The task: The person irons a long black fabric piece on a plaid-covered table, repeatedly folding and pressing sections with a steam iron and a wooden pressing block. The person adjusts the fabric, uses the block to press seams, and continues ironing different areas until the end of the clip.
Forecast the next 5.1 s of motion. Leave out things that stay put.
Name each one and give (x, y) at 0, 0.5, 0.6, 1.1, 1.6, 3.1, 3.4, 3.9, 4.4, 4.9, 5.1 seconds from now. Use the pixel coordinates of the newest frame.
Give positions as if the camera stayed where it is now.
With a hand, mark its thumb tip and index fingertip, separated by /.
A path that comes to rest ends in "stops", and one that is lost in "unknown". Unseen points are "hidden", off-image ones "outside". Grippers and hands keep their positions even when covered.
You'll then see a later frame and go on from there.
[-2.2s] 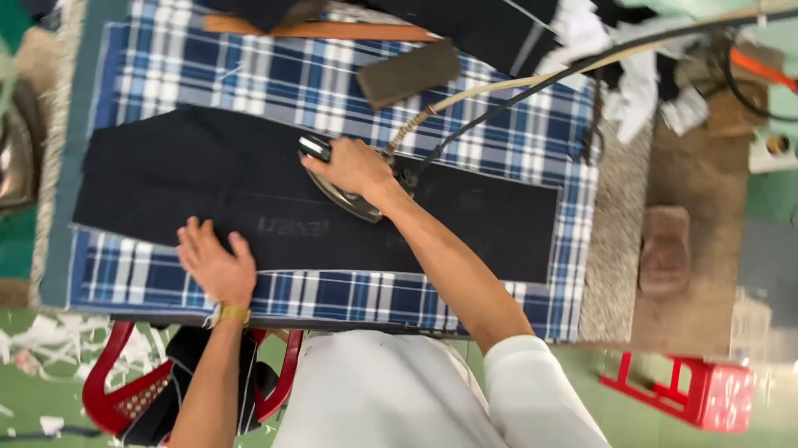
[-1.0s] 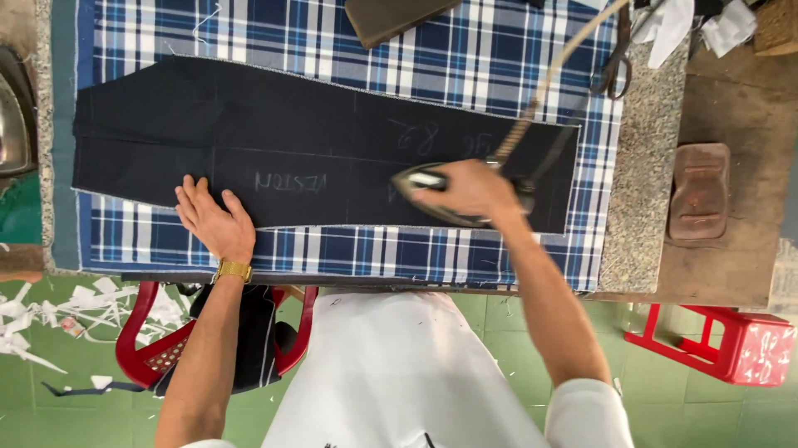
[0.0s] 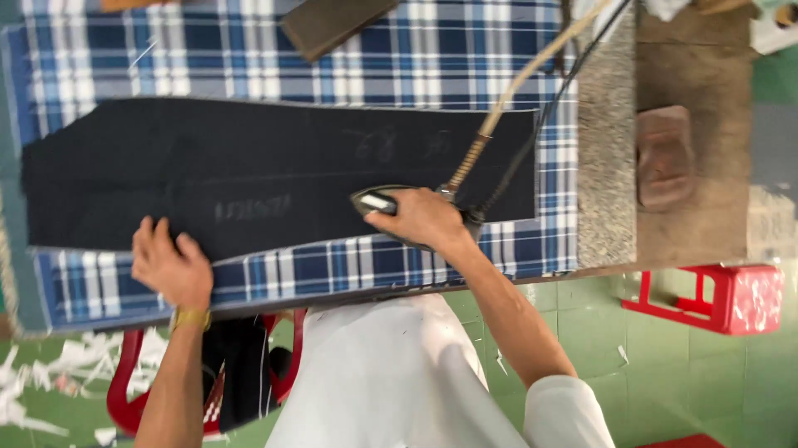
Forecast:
steam iron with black handle: (411, 217) (564, 187) (560, 186) (382, 215) (303, 193) (413, 202) (295, 215) (375, 169) (551, 163) (520, 198) (454, 211)
right hand: (368, 215)/(383, 210) (560, 146)/(571, 169) (554, 149)/(568, 171) (331, 224)/(358, 218) (241, 189)/(273, 184) (363, 214)/(382, 207) (235, 232)/(266, 216) (332, 146)/(359, 150) (546, 121)/(553, 150) (497, 183)/(508, 190) (414, 216)/(418, 205)

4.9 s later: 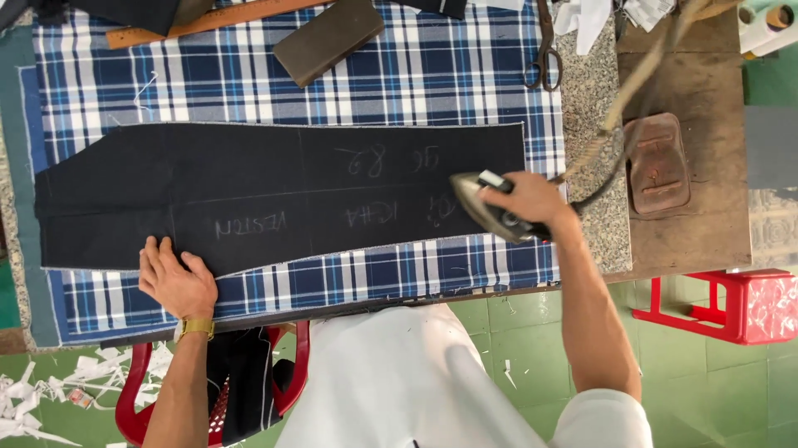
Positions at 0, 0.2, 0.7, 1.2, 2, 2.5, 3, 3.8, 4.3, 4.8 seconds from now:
steam iron with black handle: (505, 207) (439, 221) (301, 218) (423, 176) (481, 195) (309, 248) (395, 200) (510, 215) (333, 247) (332, 203)
right hand: (481, 193)/(494, 199) (400, 227)/(406, 217) (241, 224)/(275, 213) (389, 145)/(417, 160) (456, 182)/(479, 187) (248, 264)/(279, 249) (358, 182)/(386, 185) (484, 195)/(507, 212) (275, 266)/(311, 246) (284, 191)/(318, 187)

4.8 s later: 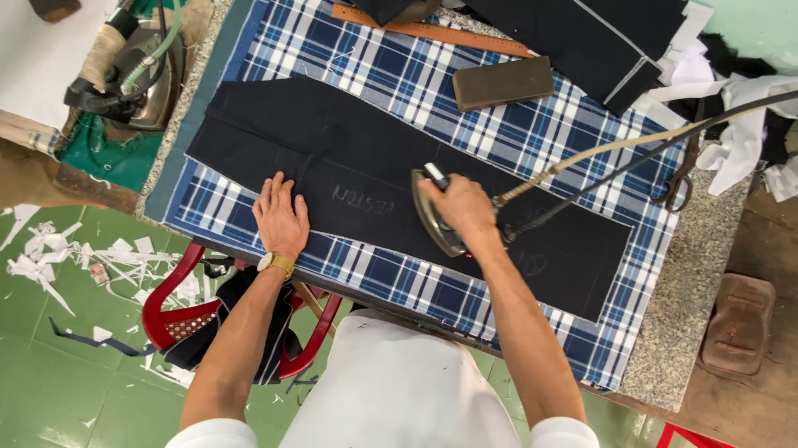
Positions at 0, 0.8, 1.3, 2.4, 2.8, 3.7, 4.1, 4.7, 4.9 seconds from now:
steam iron with black handle: (450, 213) (625, 285) (504, 252) (404, 176) (541, 250) (532, 275) (395, 213) (417, 251) (500, 267)
right hand: (421, 184)/(442, 194) (641, 246)/(642, 283) (470, 235)/(485, 240) (365, 153)/(393, 168) (531, 216)/(543, 234) (501, 262)/(516, 273) (341, 216)/(368, 218) (369, 257)/(390, 260) (462, 247)/(471, 247)

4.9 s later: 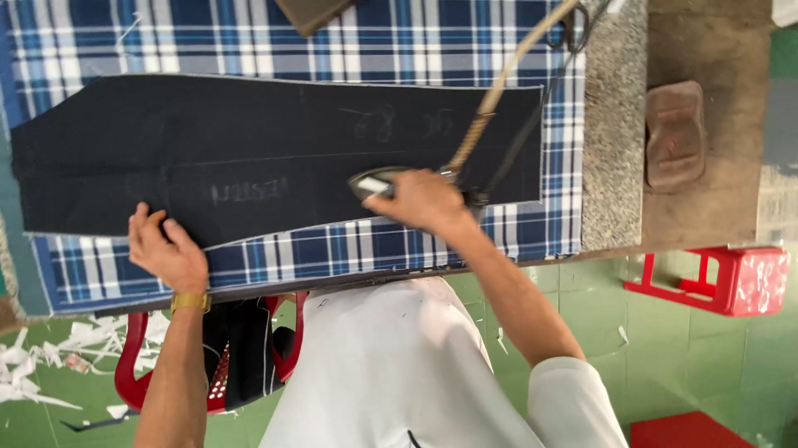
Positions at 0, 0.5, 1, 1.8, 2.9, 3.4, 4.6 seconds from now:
steam iron with black handle: (414, 199) (565, 173) (411, 186) (237, 113) (510, 165) (292, 212) (515, 184)
right hand: (364, 199)/(379, 190) (557, 137)/(574, 166) (363, 191)/(388, 188) (161, 106)/(217, 103) (479, 161)/(503, 168) (225, 243)/(262, 226) (494, 166)/(517, 181)

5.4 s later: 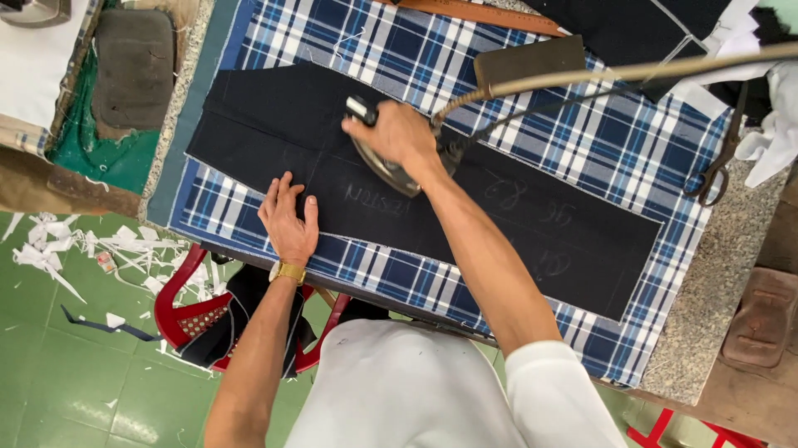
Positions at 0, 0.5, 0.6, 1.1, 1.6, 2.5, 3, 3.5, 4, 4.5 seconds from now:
steam iron with black handle: (395, 149) (431, 170) (457, 192) (654, 263) (591, 268) (475, 262) (655, 310) (539, 283) (432, 202) (629, 243)
right hand: (345, 129)/(374, 138) (389, 138)/(417, 160) (420, 161)/(446, 185) (673, 225)/(664, 252) (573, 257)/(579, 266) (442, 265)/(468, 279) (668, 283)/(674, 309) (507, 283)/(523, 287) (400, 183)/(418, 192) (645, 209)/(641, 230)

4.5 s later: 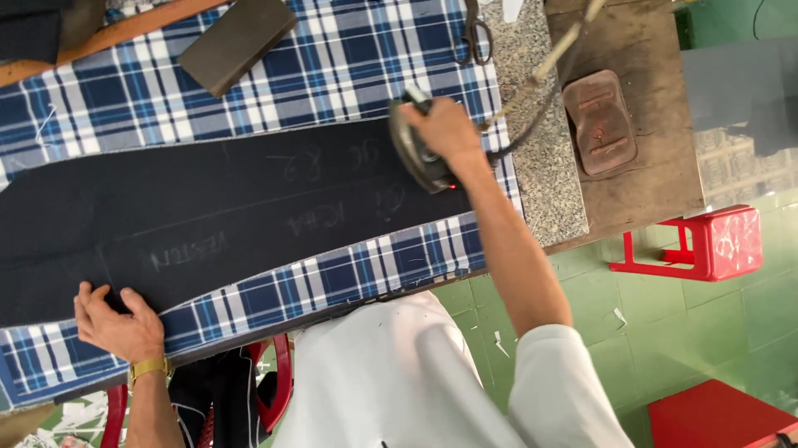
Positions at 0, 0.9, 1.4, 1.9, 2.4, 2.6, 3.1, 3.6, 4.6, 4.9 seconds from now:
steam iron with black handle: (428, 143) (616, 121) (610, 126) (618, 130) stops
long black fabric piece with chalk marks: (214, 214) (214, 214) (214, 214) (214, 214) (242, 208) (238, 212) (219, 211) (224, 203) (230, 186) (227, 183)
left hand: (124, 290)/(109, 287) (183, 359)/(168, 357) (183, 348)/(167, 351) (137, 335)/(123, 328) (128, 328)/(121, 318) (130, 323)/(129, 317) (103, 304)/(108, 298) (93, 275)/(91, 268) (53, 162)/(54, 155) (55, 155)/(57, 149)
right hand: (402, 109)/(421, 127) (631, 73)/(642, 110) (634, 96)/(634, 99) (456, 212)/(456, 207) (455, 220)/(454, 215) (458, 217)/(455, 212) (452, 218)/(454, 209) (462, 210)/(462, 203) (449, 111)/(450, 108) (447, 105)/(451, 93)

